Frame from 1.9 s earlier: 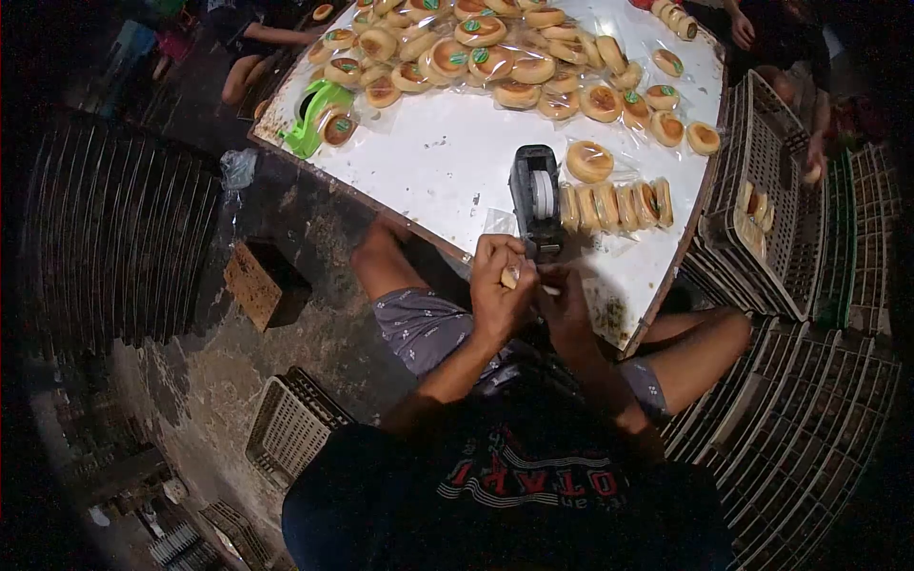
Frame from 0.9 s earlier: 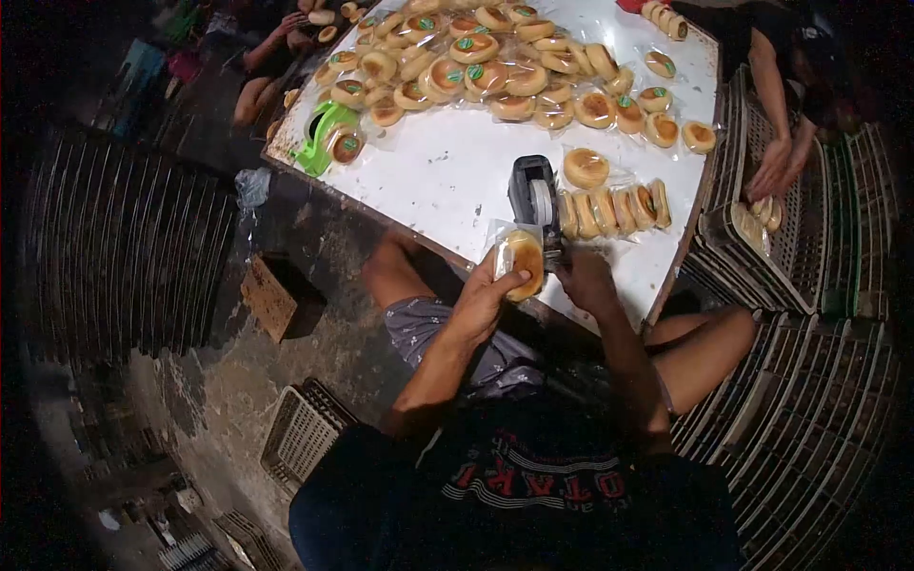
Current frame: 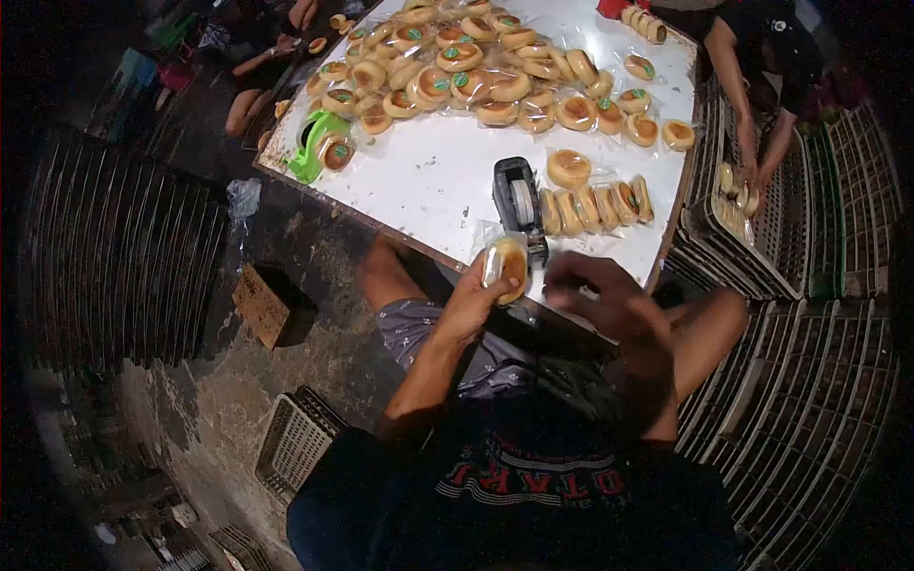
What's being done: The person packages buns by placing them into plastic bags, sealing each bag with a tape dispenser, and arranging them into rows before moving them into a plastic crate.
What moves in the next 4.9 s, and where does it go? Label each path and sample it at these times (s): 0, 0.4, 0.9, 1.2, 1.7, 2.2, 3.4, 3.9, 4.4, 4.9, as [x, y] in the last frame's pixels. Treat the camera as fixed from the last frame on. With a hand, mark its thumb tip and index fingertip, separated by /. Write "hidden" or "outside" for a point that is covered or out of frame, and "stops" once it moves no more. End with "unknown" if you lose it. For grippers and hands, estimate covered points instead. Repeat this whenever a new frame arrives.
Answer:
bun in clear plastic bag: [506, 270] [535, 280] [608, 209] [653, 196] stops
bun in clear plastic bag: [568, 168] [568, 168] [568, 168] [572, 168] [583, 207] [565, 270] [558, 252] [556, 280] [530, 275] [509, 254]
left hand: [516, 282]/[513, 248] [544, 294]/[552, 271] [573, 263]/[586, 255] [610, 191]/[604, 165] [615, 168]/[616, 168] [600, 267]/[593, 248] [596, 232]/[580, 194] [590, 242]/[583, 251] [539, 240]/[537, 245] [498, 242]/[511, 235]
right hand: [548, 296]/[551, 287] [549, 278]/[576, 264] [624, 215]/[639, 191] [659, 190]/[672, 182] [637, 221]/[662, 192] [605, 230]/[610, 223] [599, 220]/[583, 211] [603, 230]/[605, 219] [560, 252]/[565, 262] [529, 230]/[541, 235]

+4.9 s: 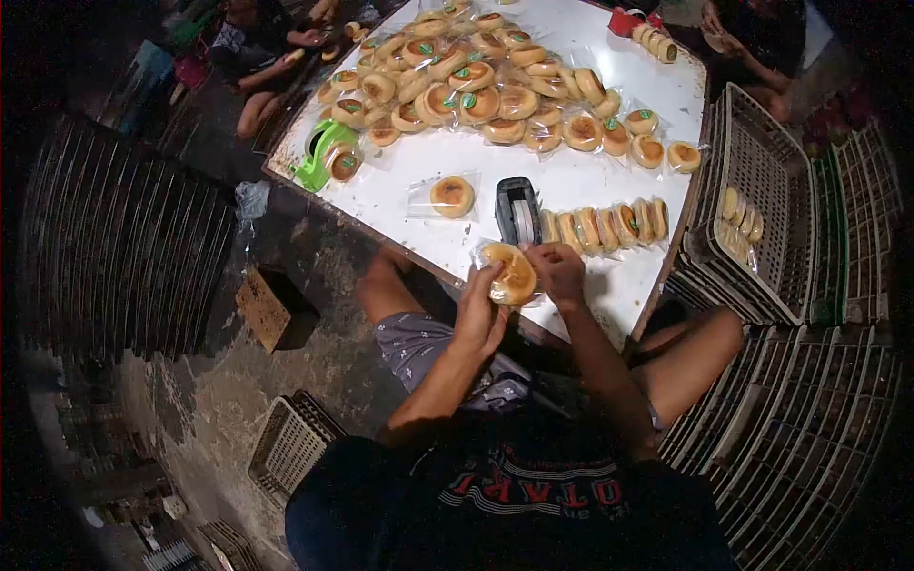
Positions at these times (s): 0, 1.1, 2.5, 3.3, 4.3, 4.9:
bun in clear plastic bag: [508, 273] [608, 256] hidden hidden hidden hidden
row of bagged buns: [634, 224] [634, 224] [641, 196] [798, 210] [743, 216] [743, 216]
bun in clear plastic bag: [451, 196] [451, 196] [451, 196] [451, 196] [451, 196] [480, 201]
left hand: [494, 264]/[508, 257] [551, 261]/[572, 258] [624, 183]/[599, 188] [811, 195]/[785, 179] [462, 220]/[432, 211] [499, 221]/[457, 177]
right hand: [528, 251]/[540, 257] [600, 264]/[611, 230] [659, 200]/[689, 186] [818, 219]/[832, 224] [618, 232]/[616, 191] [557, 286]/[530, 275]

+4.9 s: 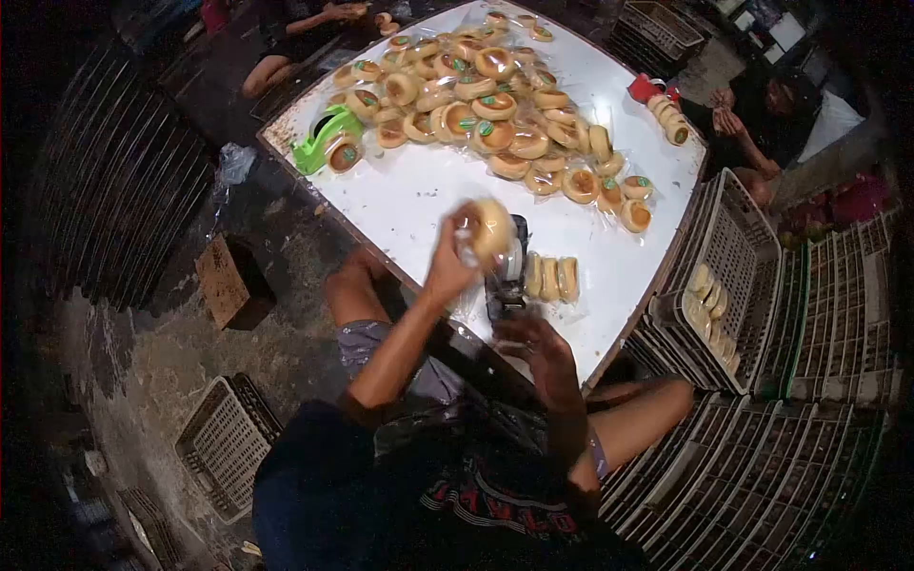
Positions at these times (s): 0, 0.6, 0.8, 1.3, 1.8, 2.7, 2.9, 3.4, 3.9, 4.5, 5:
bun in clear plastic bag: [484, 233] [529, 331] [540, 391] [554, 339] [556, 341] [511, 342] [505, 341] [484, 307] [517, 319] [595, 280] [597, 281]
bun in clear plastic bag: hidden hidden hidden hidden hidden hidden [442, 227] [442, 227] [442, 227] [442, 225] [528, 314]
left hand: [503, 257]/[471, 204] [533, 350]/[532, 312] [506, 337]/[528, 329] [551, 290]/[569, 293] [564, 329]/[568, 300] [518, 319]/[513, 324] [510, 325]/[504, 295] [482, 289]/[488, 280] [522, 344]/[525, 293] [452, 246]/[439, 220] [511, 293]/[519, 296]
right hand: [546, 330]/[519, 314] [545, 312]/[560, 288] [551, 328]/[557, 329] [588, 310]/[594, 310] [581, 322]/[566, 310] [526, 335]/[524, 342] [515, 345]/[518, 329] [513, 300]/[515, 300] [522, 331]/[537, 327] [586, 279]/[605, 267] [533, 316]/[555, 285]

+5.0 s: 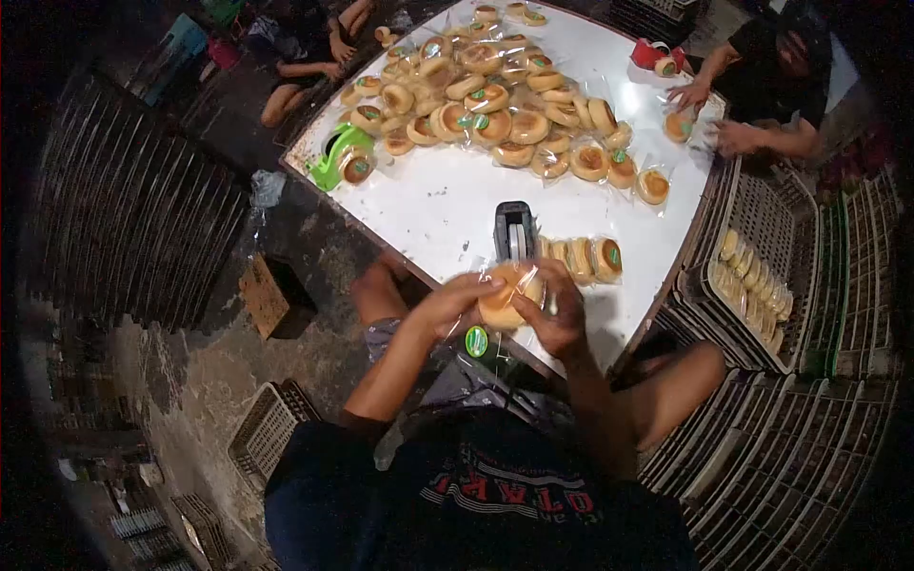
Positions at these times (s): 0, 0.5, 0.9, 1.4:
bun in clear plastic bag: [508, 295] [505, 337] [506, 335] [498, 316]
left hand: [498, 278]/[513, 280] [516, 336]/[528, 302] [516, 336]/[529, 318] [496, 269]/[513, 267]
right hand: [522, 299]/[537, 264] [522, 300]/[532, 304] [538, 295]/[551, 258] [550, 283]/[574, 262]

